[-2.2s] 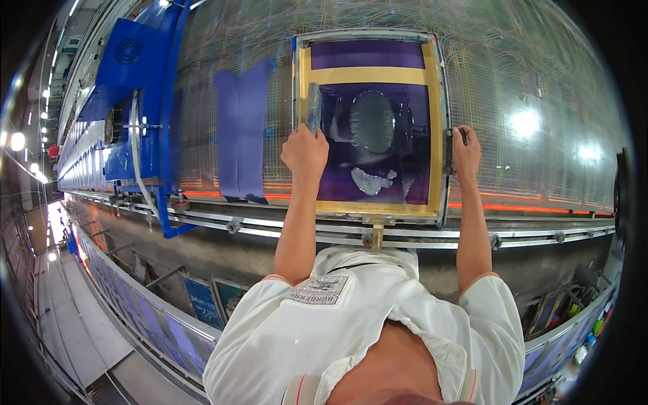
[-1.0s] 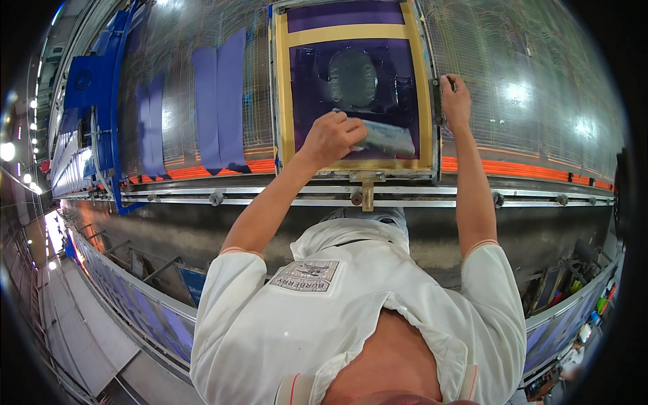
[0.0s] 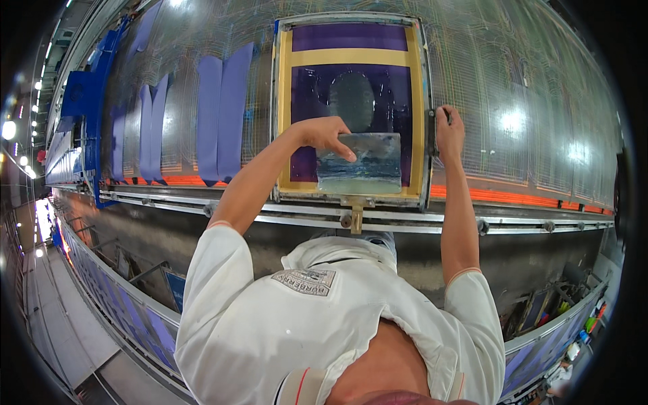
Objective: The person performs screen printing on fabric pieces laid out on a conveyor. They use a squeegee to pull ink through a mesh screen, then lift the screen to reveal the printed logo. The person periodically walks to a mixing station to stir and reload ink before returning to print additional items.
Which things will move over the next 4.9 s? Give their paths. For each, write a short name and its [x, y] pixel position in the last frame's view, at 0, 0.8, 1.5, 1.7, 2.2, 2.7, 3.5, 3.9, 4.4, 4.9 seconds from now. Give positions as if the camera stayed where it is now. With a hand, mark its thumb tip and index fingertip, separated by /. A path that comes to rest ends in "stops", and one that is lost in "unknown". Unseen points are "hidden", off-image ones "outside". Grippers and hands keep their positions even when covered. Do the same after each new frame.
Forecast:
gray ink-stained squeegee: [358, 160] [356, 65] [359, 81] [357, 77] [359, 119] [357, 106] [356, 156] [355, 151] [355, 144] [361, 163]
left hand: [352, 162]/[343, 151] [344, 73]/[339, 63] [346, 88]/[340, 79] [347, 83]/[340, 74] [346, 124]/[340, 116] [347, 112]/[340, 104] [332, 162]/[332, 149] [334, 157]/[334, 146] [335, 152]/[335, 136] [332, 168]/[333, 156]
right hand: [440, 107]/[440, 107] [373, 75]/[375, 65] [378, 88]/[377, 79] [374, 82]/[375, 74] [380, 123]/[378, 113] [379, 109]/[377, 100] [443, 100]/[450, 109] [440, 101]/[447, 108] [446, 105]/[448, 105] [447, 110]/[447, 111]

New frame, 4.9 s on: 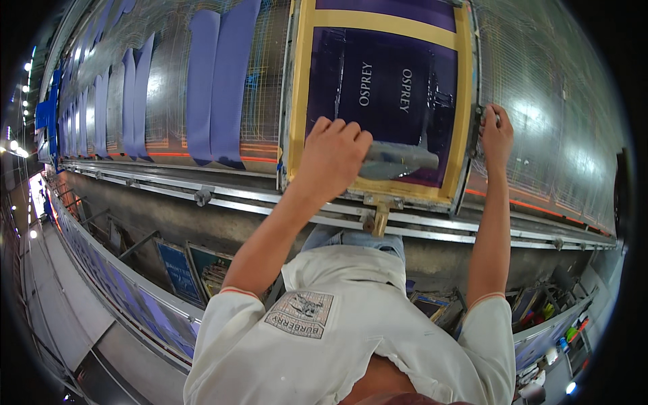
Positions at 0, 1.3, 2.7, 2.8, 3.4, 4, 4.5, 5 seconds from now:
purple printing screen with yellow-taped metal frame: [385, 81] [386, 73] [390, 80] [362, 72] [218, 73] [232, 72] stops
gray ink-stained squeegee: [393, 159] [396, 109] [385, 160] [363, 158] [214, 139] [204, 147] [196, 149] [195, 149]
left hand: [355, 160]/[359, 146] [356, 118]/[368, 95] [349, 166]/[359, 149] [328, 167]/[338, 147] [196, 149]/[193, 133] [178, 154]/[186, 137] stops
right hand: [489, 108]/[487, 107] [485, 87]/[493, 87] [502, 109]/[499, 113] [486, 98]/[485, 102] [306, 69]/[319, 74] [284, 80]/[306, 78] [280, 83]/[302, 74] [281, 82]/[302, 72]

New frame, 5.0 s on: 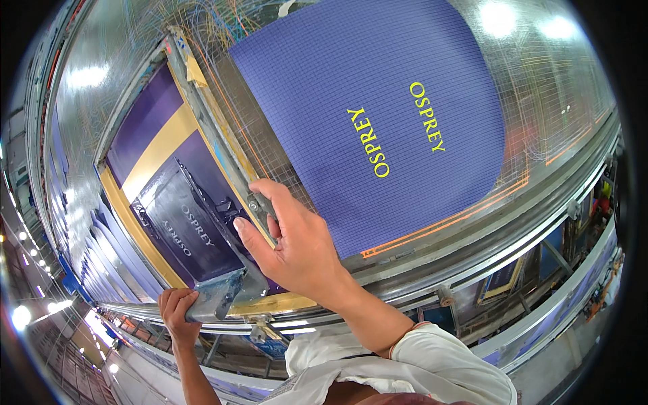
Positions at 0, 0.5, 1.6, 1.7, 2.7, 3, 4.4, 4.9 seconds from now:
purple printing screen with yellow-taped metal frame: [184, 208] [186, 215] [190, 221] [189, 221] [178, 234] [178, 234] [206, 198] [143, 244]
gray ink-stained squeegee: [215, 296] [222, 286] [229, 301] [229, 302] [174, 224] [154, 193] [229, 286] [181, 299]
left hand: [199, 308]/[193, 295] [213, 299]/[200, 290] [224, 312]/[209, 306] [225, 313]/[209, 308] [172, 238]/[160, 235] [157, 208]/[147, 207] [220, 289]/[209, 285] [177, 302]/[168, 296]
right hand: [243, 225]/[259, 187] [255, 195]/[270, 171] [294, 154]/[309, 140] [295, 154]/[309, 141] [177, 219]/[189, 177] [170, 200]/[165, 177] [293, 145]/[315, 131] [192, 204]/[205, 194]

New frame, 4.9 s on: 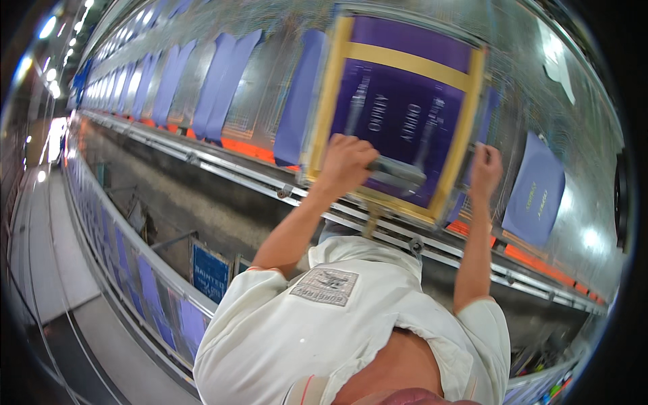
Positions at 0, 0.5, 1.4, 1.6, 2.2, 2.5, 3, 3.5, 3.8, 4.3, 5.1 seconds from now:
purple printing screen with yellow-taped metal frame: [398, 111] [324, 94] [331, 94] [331, 94] [331, 94] [331, 94] [331, 94] [331, 94] [327, 102] [324, 96] [324, 96]
gray ink-stained squeegee: [390, 171] [311, 142] [313, 142] [298, 141] [259, 136] [269, 137] [303, 145] [317, 143] [317, 149] [328, 91] [332, 81]
left hand: [364, 169]/[373, 158] [296, 142]/[297, 133] [298, 144]/[297, 132] [284, 139]/[284, 125] [249, 141]/[255, 126] [260, 140]/[261, 127] [291, 148]/[289, 138] [296, 140]/[296, 133] [296, 148]/[298, 137] [312, 96]/[307, 89] [317, 87]/[310, 79]
right hand: [482, 145]/[482, 148] [401, 115]/[404, 120] outside/[466, 379] [509, 385]/[507, 370] [517, 281]/[517, 276] [517, 284]/[518, 277] [526, 269]/[526, 265] [417, 129]/[422, 124] [407, 115]/[410, 126] [350, 85]/[362, 83] [348, 93]/[353, 84]

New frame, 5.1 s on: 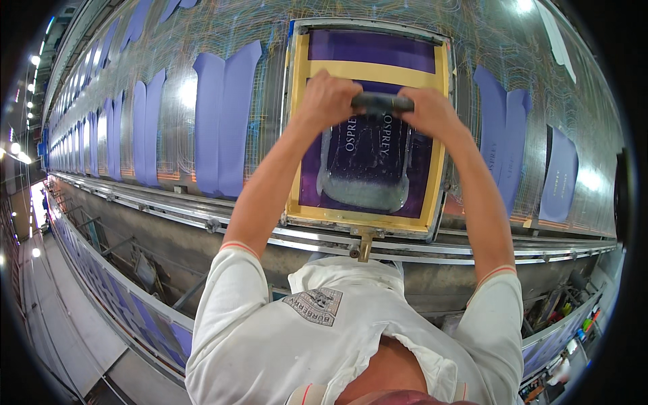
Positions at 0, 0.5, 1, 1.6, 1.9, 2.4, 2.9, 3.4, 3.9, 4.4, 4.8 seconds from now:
purple printing screen with yellow-taped metal frame: [369, 127] [369, 127] [369, 127] [369, 127] [369, 127] [369, 127] [369, 127] [369, 127] [369, 127] [373, 131] [333, 124]
gray ink-stained squeegee: [380, 103] [372, 173] [377, 87] [353, 183] [355, 173] [334, 185] [331, 187] [328, 186] [328, 184] [358, 183] [330, 178]
left hand: [362, 111]/[352, 102] [352, 170]/[349, 163] [363, 97]/[351, 88] [336, 186]/[340, 175] [331, 178]/[332, 167] [310, 194]/[322, 175] [308, 193]/[319, 174] [309, 190]/[320, 173] [307, 191]/[319, 173] [332, 182]/[334, 169] [297, 182]/[301, 171]
right hand: [401, 117]/[404, 106] [395, 178]/[396, 164] [396, 101]/[403, 92] [370, 194]/[377, 180] [410, 170]/[418, 158] [435, 173]/[440, 166] [436, 173]/[442, 166] [434, 175]/[440, 167] [436, 176]/[441, 166] [448, 138]/[445, 131] [425, 125]/[423, 120]

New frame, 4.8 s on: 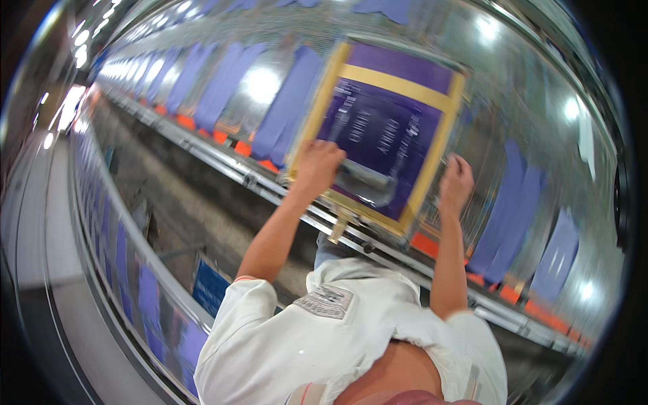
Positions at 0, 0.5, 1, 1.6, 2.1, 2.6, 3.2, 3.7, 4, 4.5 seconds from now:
purple printing screen with yellow-taped metal frame: [378, 132] [305, 104] [307, 111] [313, 116] [303, 107] [303, 107] [303, 107] [303, 107] [303, 107] [297, 106]
gray ink-stained squeegee: [359, 176] [282, 145] [283, 147] [275, 171] [316, 88] [296, 134] [290, 147] [320, 88] [291, 148] [282, 147]
left hand: [330, 169]/[337, 160] [261, 143]/[266, 132] [266, 146]/[272, 134] [257, 169]/[263, 158] [303, 92]/[301, 83] [285, 129]/[285, 121] [281, 139]/[278, 132] [307, 96]/[304, 87] [275, 149]/[279, 137] [263, 143]/[265, 135]
right hand: [451, 157]/[451, 156] [365, 129]/[369, 129] [369, 134]/[372, 136] [381, 136]/[387, 137] [323, 95]/[333, 86] [313, 142]/[313, 132] [308, 156]/[310, 145] [330, 102]/[334, 96] [302, 152]/[313, 138] [378, 125]/[384, 135]

